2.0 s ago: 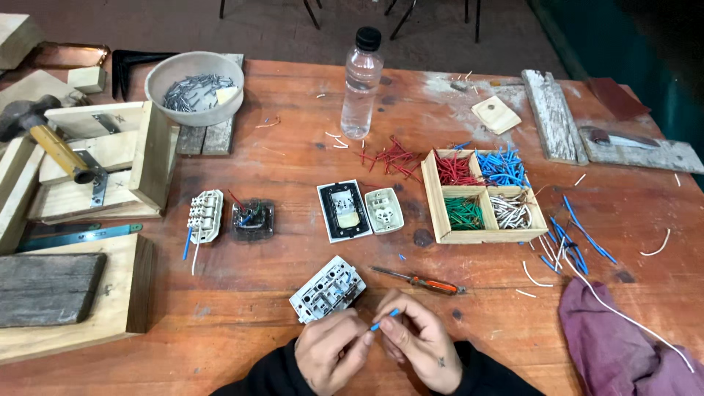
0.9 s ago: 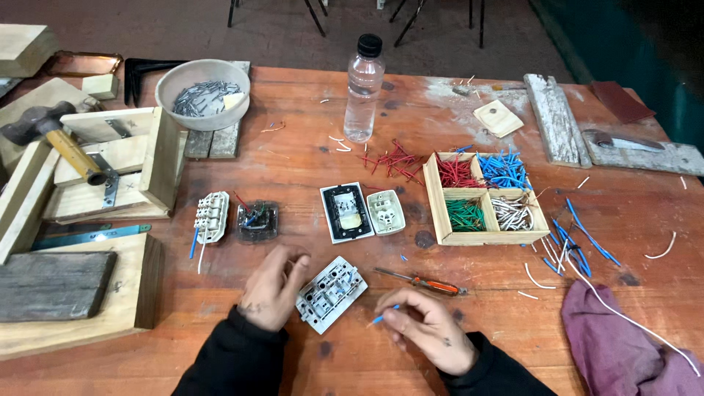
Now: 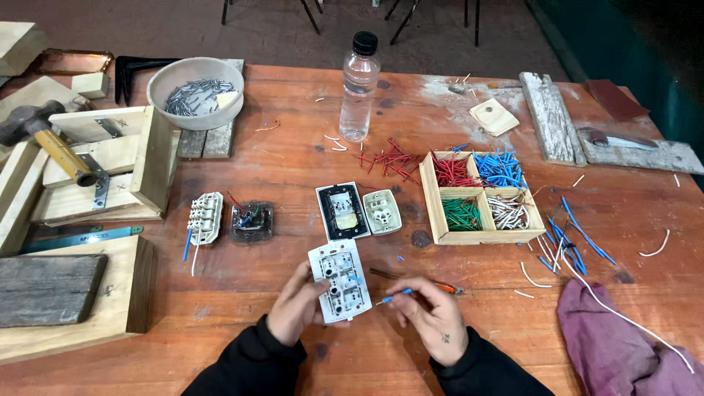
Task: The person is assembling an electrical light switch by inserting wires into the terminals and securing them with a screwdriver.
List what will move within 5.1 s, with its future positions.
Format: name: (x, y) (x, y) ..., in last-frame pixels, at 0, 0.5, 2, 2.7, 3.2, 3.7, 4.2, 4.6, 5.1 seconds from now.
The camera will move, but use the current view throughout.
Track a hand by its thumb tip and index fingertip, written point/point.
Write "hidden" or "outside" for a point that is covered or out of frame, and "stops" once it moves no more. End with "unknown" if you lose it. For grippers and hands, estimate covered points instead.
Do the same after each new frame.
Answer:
white triple light switch: (340, 280) (344, 283) (330, 279) (329, 275) (334, 276) (333, 273) (321, 265) stops
short blue wire: (396, 296) (385, 307) (325, 288) (327, 293) (329, 297) (327, 295) (313, 286) stops
orange-handled screwdriver: (419, 282) (419, 282) (413, 278) (395, 292) (391, 312) (392, 312) (387, 285) stops
left hand: (327, 283)/(329, 265) (337, 291)/(336, 264) (319, 272)/(333, 257) (326, 289)/(328, 255) (325, 304)/(336, 253) (324, 301)/(334, 251) (305, 284)/(318, 245) (314, 286)/(322, 244) (313, 285)/(320, 245)
right hand: (398, 298)/(391, 293) (380, 312)/(376, 301) (416, 290)/(420, 268) (403, 303)/(402, 284) (398, 314)/(395, 308) (392, 320)/(387, 305) (430, 298)/(416, 280) (424, 295)/(406, 280) (424, 291)/(412, 281)

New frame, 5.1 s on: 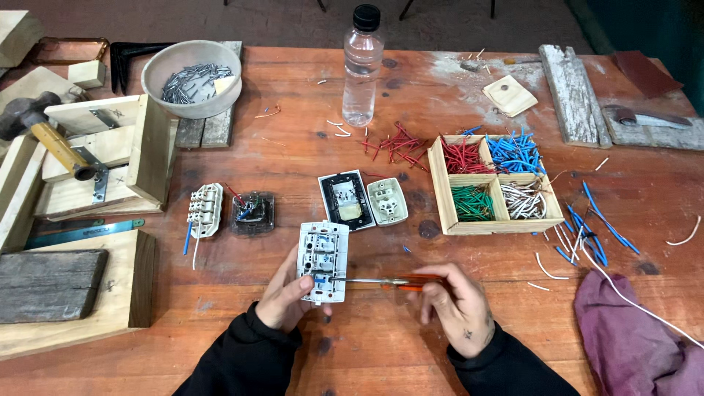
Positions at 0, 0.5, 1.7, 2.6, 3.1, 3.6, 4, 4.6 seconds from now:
white triple light switch: (323, 262) (320, 260) (333, 272) (334, 273) (333, 274) (336, 276) stops
short blue wire: (318, 280) (318, 277) (331, 290) (330, 292) (331, 293) (334, 298) stops
orange-handled screwdriver: (391, 280) (384, 274) (392, 309) (391, 310) (391, 313) stops
left hand: (314, 280)/(322, 236) (313, 273)/(319, 234) (325, 287)/(335, 247) (324, 291)/(338, 251) (324, 291)/(336, 248) (329, 303)/(339, 253) stops
right hand: (430, 286)/(418, 275) (424, 281)/(416, 265) (388, 315)/(394, 299) (390, 311)/(402, 308) (393, 319)/(400, 307) (388, 321)/(395, 311) (390, 317)/(398, 308) (386, 326)/(390, 308)

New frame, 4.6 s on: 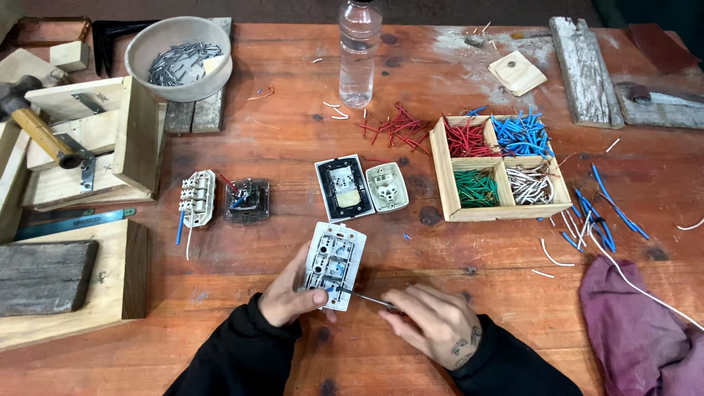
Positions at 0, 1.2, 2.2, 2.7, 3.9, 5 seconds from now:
short blue wire: (331, 288) (329, 289) (323, 287) stops
left hand: (326, 295)/(336, 239) (325, 301)/(335, 239) (315, 298)/(333, 235) (312, 247)/(340, 243) (304, 246)/(336, 245) (310, 248)/(338, 246)
right hand: (384, 315)/(388, 297) (392, 315)/(381, 300) (390, 311)/(381, 295) (392, 311)/(370, 296) (394, 312)/(382, 301) (379, 318)/(373, 303)

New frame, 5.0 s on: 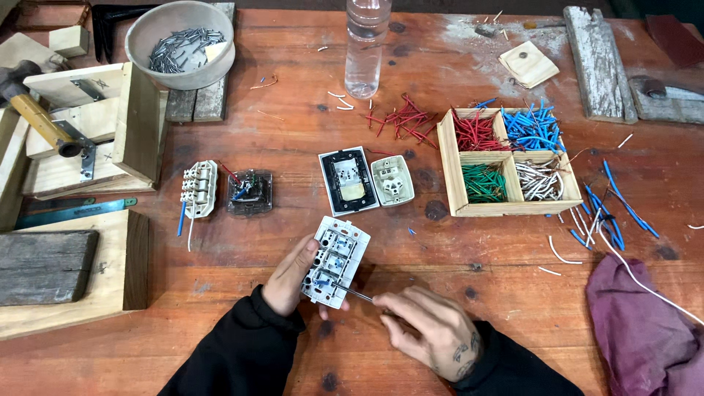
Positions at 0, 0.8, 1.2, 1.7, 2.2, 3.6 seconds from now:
white triple light switch: (336, 262) (332, 258) (332, 257) (335, 261) (332, 253) (288, 187)
orange-handled screwdriver: (384, 306) (391, 294) (382, 296) (380, 305) (381, 305) (398, 262)
left hand: (314, 242)/(342, 240) (309, 239)/(339, 239) (313, 236)/(339, 239) (319, 240)/(340, 239) (316, 240)/(335, 225) (279, 231)/(264, 211)
right hand: (384, 315)/(378, 300) (396, 310)/(385, 291) (385, 310)/(378, 293) (377, 318)/(371, 297) (388, 293)/(366, 294) (400, 273)/(388, 266)

